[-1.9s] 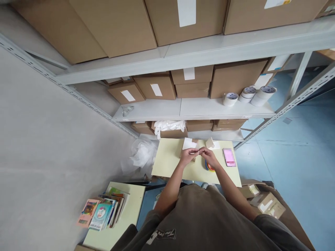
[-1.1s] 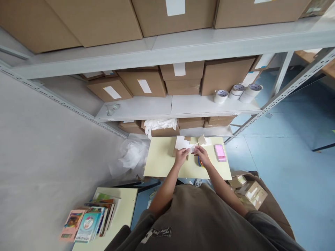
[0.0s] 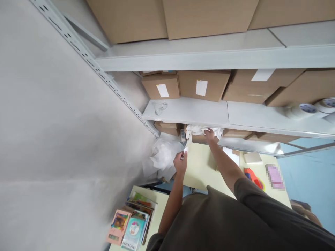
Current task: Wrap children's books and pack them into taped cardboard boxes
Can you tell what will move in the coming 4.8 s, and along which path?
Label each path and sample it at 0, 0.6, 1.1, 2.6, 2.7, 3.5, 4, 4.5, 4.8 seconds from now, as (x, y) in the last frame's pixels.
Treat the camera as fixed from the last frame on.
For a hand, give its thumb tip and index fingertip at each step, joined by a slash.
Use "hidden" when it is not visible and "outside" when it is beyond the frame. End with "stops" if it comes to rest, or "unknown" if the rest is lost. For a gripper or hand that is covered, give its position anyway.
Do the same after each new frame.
small taped cardboard box: (228, 158) (228, 158) (228, 158) (224, 158) (224, 158) (211, 152) (224, 150) (296, 200) (302, 221)
white adhesive label: (186, 146) (235, 161) (247, 167) (231, 160) (231, 160) hidden hidden hidden hidden
left hand: (186, 152)/(186, 153) (226, 167)/(225, 157) (241, 170)/(237, 170) (222, 164)/(215, 161) (223, 163)/(219, 158) (215, 159)/(210, 154) (232, 164)/(225, 152) outside/(329, 207) outside

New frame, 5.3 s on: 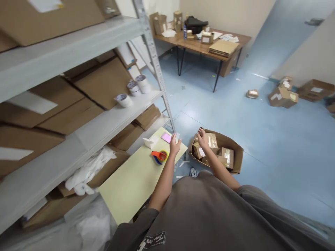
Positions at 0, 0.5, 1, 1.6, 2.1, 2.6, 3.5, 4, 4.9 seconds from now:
orange and blue tape dispenser: (160, 156) (160, 156) (160, 156) (161, 156) (156, 156) (126, 162) (94, 148) (100, 128) (98, 136)
left hand: (181, 138)/(177, 133) (129, 165)/(124, 160) (128, 167)/(125, 163) (152, 169)/(151, 167) (142, 170)/(144, 169) (110, 168)/(113, 163) (77, 159)/(77, 155) (87, 172)/(72, 172) outside
right hand: (197, 133)/(198, 128) (145, 152)/(145, 145) (147, 161)/(147, 154) (157, 163)/(159, 159) (158, 160)/(157, 156) (133, 168)/(132, 163) (115, 147)/(109, 140) (108, 130)/(106, 126) (109, 216)/(103, 216)

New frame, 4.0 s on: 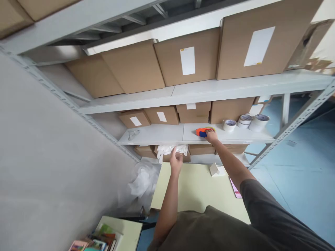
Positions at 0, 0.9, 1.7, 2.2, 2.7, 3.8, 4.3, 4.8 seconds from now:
left hand: (180, 154)/(176, 146) (143, 212)/(141, 202) outside outside outside outside unknown
right hand: (204, 135)/(205, 131) (166, 192)/(163, 186) outside outside outside unknown

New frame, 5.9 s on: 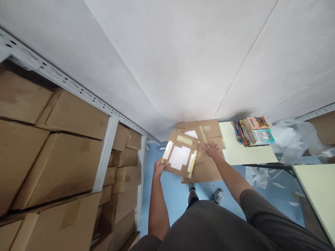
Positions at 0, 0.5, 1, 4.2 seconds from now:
flattened cardboard box with white labels: (180, 153) (181, 144) (206, 140) outside
left hand: (166, 163)/(164, 160) (173, 161)/(169, 157) (198, 159)/(194, 148) outside
right hand: (204, 151)/(207, 143) (200, 147)/(201, 140) (233, 156)/(232, 148) outside

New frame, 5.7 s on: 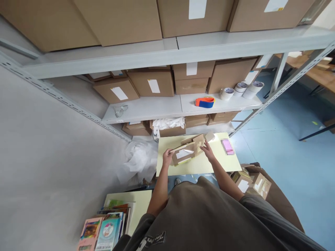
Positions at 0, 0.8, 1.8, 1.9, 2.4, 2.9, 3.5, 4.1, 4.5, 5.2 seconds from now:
flattened cardboard box with white labels: (187, 150) (154, 183) outside outside outside outside outside outside hidden hidden
small teal children's book: (108, 233) (108, 233) (108, 233) (108, 233) (117, 236) (116, 237) (110, 241) (170, 157) (194, 143) (185, 132)
left hand: (175, 150)/(173, 151) (143, 220)/(139, 215) outside outside (116, 248)/(114, 247) (116, 247)/(116, 247) outside/(97, 250) (168, 165)/(161, 156) (189, 146)/(186, 138) (189, 138)/(186, 130)
right hand: (200, 146)/(204, 139) (166, 169)/(164, 164) (120, 241)/(115, 231) (120, 239)/(115, 230) (128, 240)/(120, 232) (128, 236)/(119, 234) (119, 231)/(110, 226) (178, 162)/(176, 155) (201, 145)/(198, 140) (189, 140)/(188, 132)

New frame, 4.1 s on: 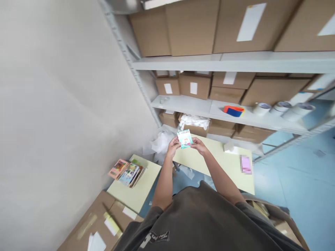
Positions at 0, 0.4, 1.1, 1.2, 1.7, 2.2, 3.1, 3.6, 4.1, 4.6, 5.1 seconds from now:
small teal children's book: (185, 139) (208, 137) (205, 126) (206, 127) (213, 127) (212, 126) (201, 144) (196, 141) (183, 134) stops
left hand: (181, 143)/(179, 137) (203, 137)/(203, 132) (206, 133)/(206, 126) (206, 132)/(206, 125) (207, 129)/(207, 124) (210, 129)/(210, 123) unknown
right hand: (190, 145)/(190, 140) (214, 140)/(213, 137) (205, 133)/(207, 128) (206, 132)/(208, 127) (214, 132)/(217, 128) (216, 130)/(218, 125) (203, 147)/(205, 145) (196, 145)/(197, 144) (186, 138)/(188, 135) (213, 135)/(215, 132) (232, 117)/(234, 110)

